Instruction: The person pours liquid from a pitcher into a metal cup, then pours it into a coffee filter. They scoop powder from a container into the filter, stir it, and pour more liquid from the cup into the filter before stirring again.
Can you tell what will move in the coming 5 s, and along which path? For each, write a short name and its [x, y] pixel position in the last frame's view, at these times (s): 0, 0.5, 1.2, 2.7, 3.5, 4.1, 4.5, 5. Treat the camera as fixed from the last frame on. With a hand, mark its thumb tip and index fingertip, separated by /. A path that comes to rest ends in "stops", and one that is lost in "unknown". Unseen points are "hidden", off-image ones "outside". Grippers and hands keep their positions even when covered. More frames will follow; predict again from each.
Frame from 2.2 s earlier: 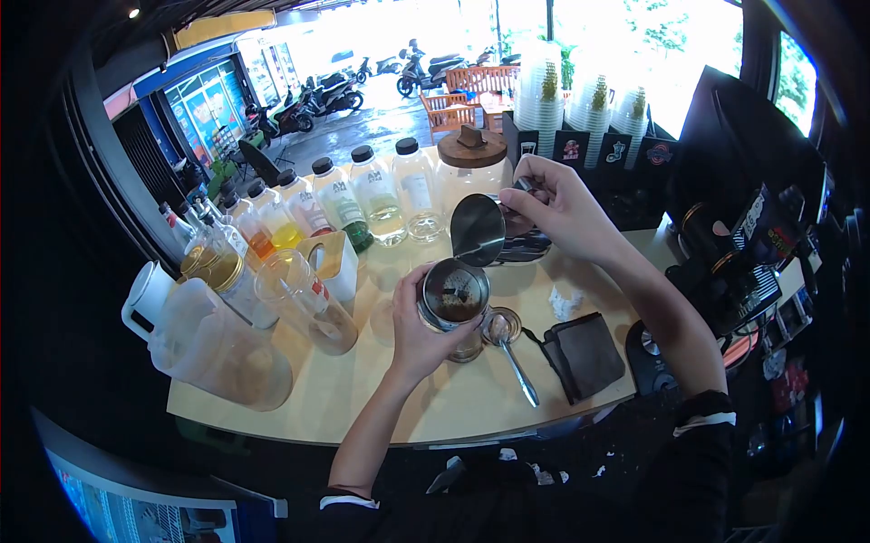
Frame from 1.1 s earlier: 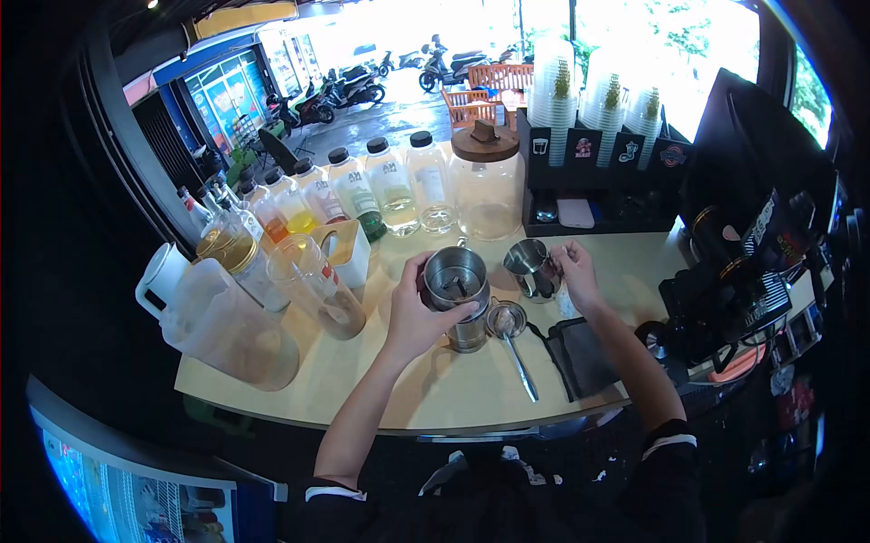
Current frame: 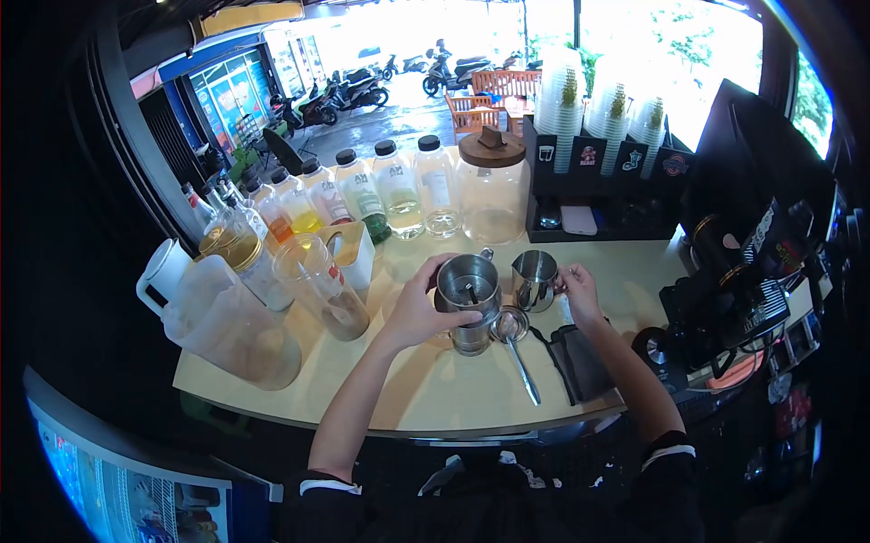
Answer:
metal coffee drip filter: [468, 289] [468, 293] [449, 304] stops
clear plastic coffee powder jar: [321, 288] [321, 288] [318, 285] [364, 304] [364, 304] [355, 301] [351, 295] [349, 293]
left hand: [478, 317]/[460, 255] [478, 320]/[457, 255] [340, 304]/[285, 288] [366, 335]/[328, 290] [368, 339]/[328, 291] [366, 334]/[320, 291] stops
right hand: [559, 262]/[562, 272] [561, 268]/[560, 278] [357, 268]/[356, 254] [353, 322]/[359, 311] [359, 323]/[360, 318] [346, 308]/[343, 308] [343, 294]/[342, 294] [353, 286]/[351, 287]

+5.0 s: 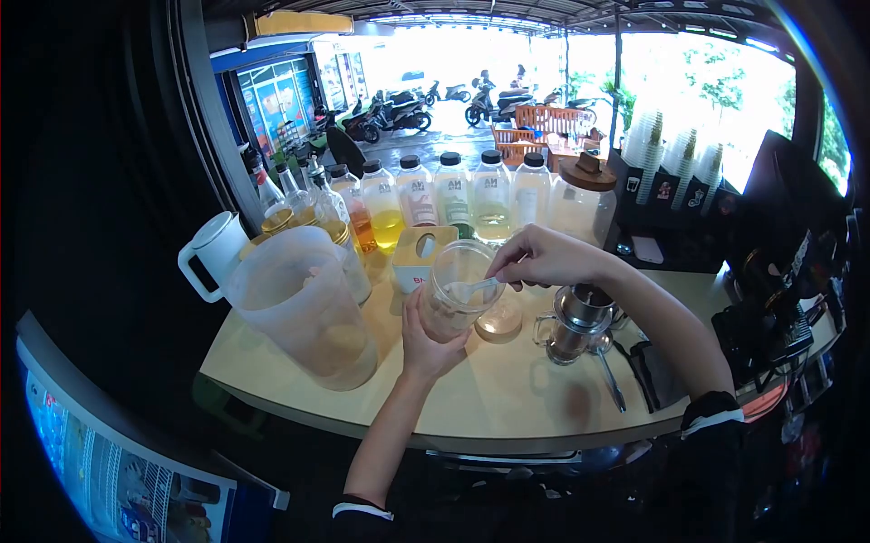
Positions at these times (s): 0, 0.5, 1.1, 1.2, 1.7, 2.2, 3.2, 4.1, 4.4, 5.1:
clear plastic coffee powder jar: [459, 289] [458, 289] [437, 281] [436, 282] stops
white plastic spoon: [469, 288] [469, 287] [481, 250] [489, 246] [578, 252] [627, 269] [620, 271] [611, 288] [611, 283] [611, 272]
left hand: [468, 328]/[422, 283] [468, 328]/[422, 283] [465, 328]/[418, 287] [464, 326]/[416, 286] [463, 308]/[404, 273] [585, 322]/[567, 272] [578, 326]/[563, 283] stops
right hand: [499, 273]/[489, 277] [500, 274]/[489, 278] [526, 240]/[514, 244] [537, 236]/[526, 241] [622, 250]/[610, 251] [660, 276]/[650, 276] [654, 284]/[644, 277] [648, 299]/[638, 291] [648, 297]/[637, 289] [645, 287]/[635, 278]

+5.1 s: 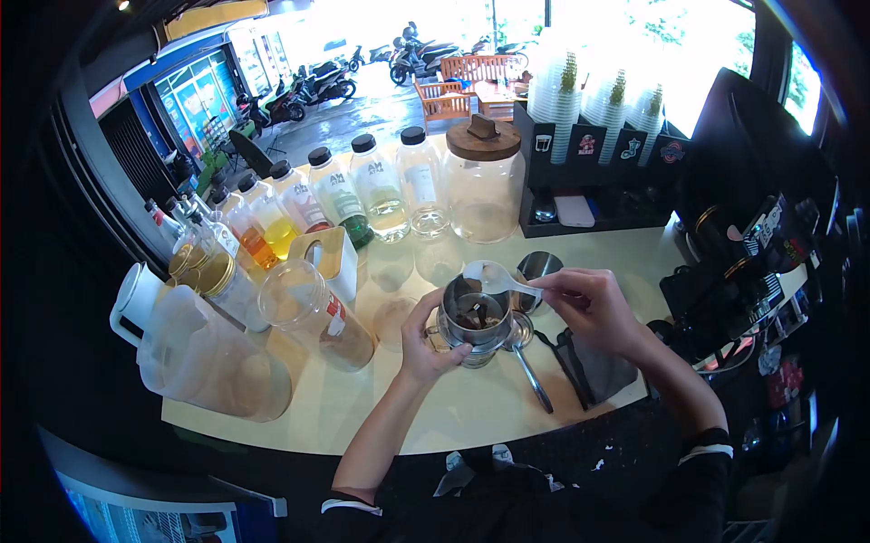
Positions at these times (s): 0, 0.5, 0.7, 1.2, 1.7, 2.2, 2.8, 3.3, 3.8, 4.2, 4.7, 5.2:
stainless steel pitcher: [540, 277] [540, 277] [540, 277] [540, 277] [540, 277] [540, 277] [540, 282] [554, 292] [555, 268] [539, 263] [530, 261] [531, 254]
white plastic spoon: [499, 280] [514, 281] [517, 282] [455, 270] [284, 278] hidden hidden hidden hidden hidden hidden hidden
right hand: [548, 294]/[534, 284] [564, 300]/[551, 288] [565, 304]/[552, 292] [515, 277]/[499, 267] [322, 277]/[308, 275] [500, 231]/[495, 209] [566, 280]/[565, 287] [587, 278]/[587, 290] [586, 236]/[597, 244] [554, 228]/[573, 228] [536, 225]/[558, 225] [539, 217]/[561, 218]

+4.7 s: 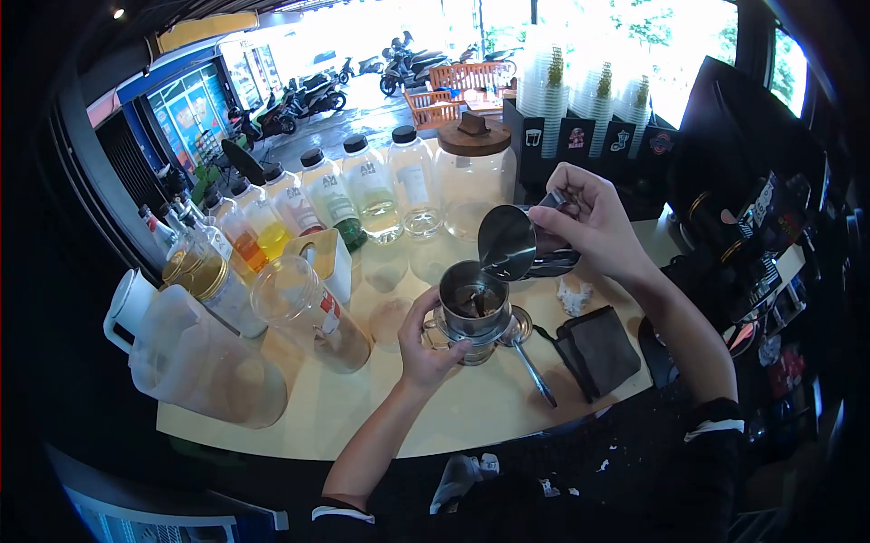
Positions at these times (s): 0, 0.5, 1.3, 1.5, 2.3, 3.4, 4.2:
stainless steel pitcher: [526, 244] [527, 237] [507, 236] [510, 234] [506, 240] [510, 239] [526, 239]
right hand: [530, 206]/[552, 205] [532, 197]/[555, 197] [505, 199]/[526, 199] [507, 199]/[529, 199] [505, 205]/[526, 203] [511, 202]/[533, 202] [533, 205]/[552, 201]

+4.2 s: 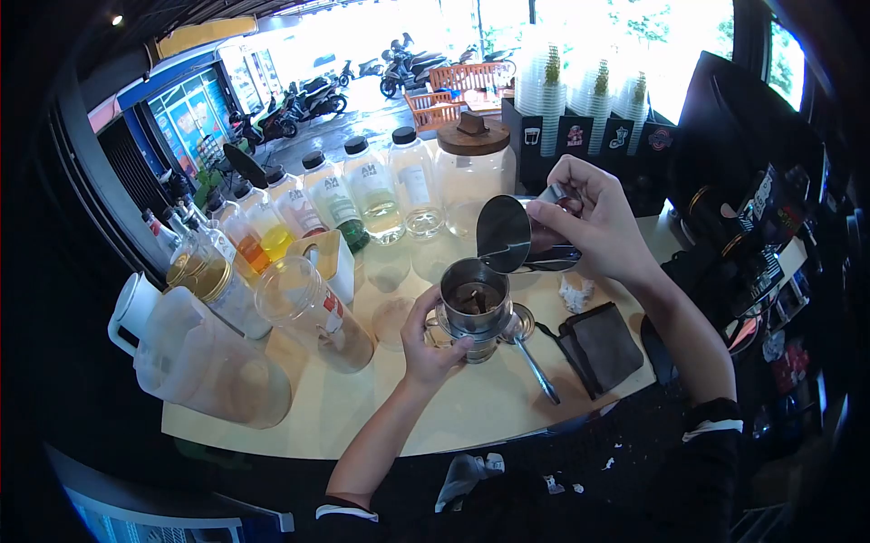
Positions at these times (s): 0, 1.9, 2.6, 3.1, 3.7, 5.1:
stainless steel pitcher: [525, 235] [527, 236] [542, 245] [529, 235] [543, 253] [528, 262]
right hand: [530, 201]/[549, 197] [536, 203]/[557, 201] [550, 216]/[577, 213] [536, 208]/[561, 205] [560, 223]/[570, 230] [550, 379]/[532, 373]

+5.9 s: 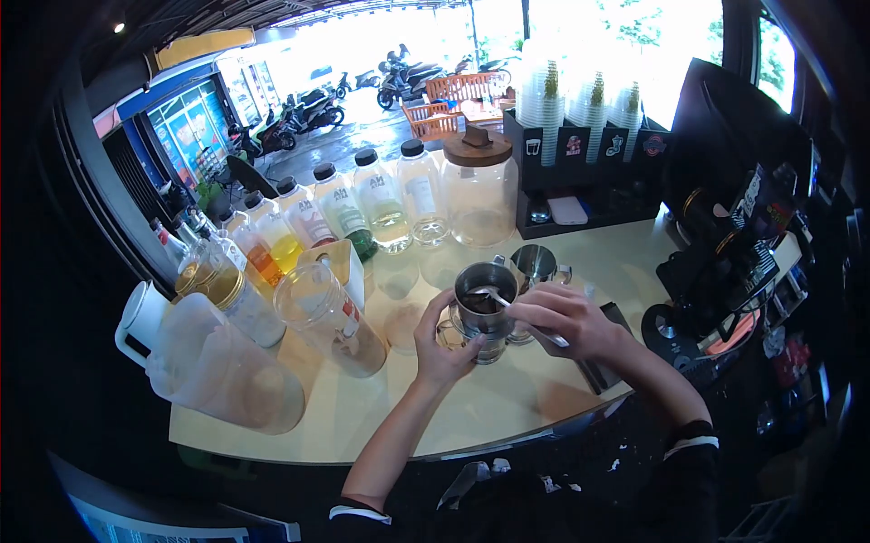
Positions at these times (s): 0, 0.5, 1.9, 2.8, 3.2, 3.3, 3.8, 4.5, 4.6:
metal coffee drip filter: [485, 299] [488, 298] [484, 295] [484, 292] [486, 282] stops
long metal spoon: [517, 310] [504, 302] [537, 287] [540, 270] [537, 281] [541, 268] [555, 261] [556, 248] [559, 247]
left hand: [487, 334]/[457, 288] [486, 334]/[458, 289] [516, 314]/[474, 271] [504, 323]/[473, 254] [498, 317]/[478, 243] [498, 317]/[481, 242] [496, 310]/[487, 237] stops
right hand: [525, 330]/[513, 304] [523, 324]/[508, 301] [531, 309]/[524, 290] [538, 304]/[523, 279] [546, 315]/[524, 293] [546, 309]/[524, 286] [548, 286]/[536, 274] [551, 254]/[535, 261] [550, 253]/[533, 262]

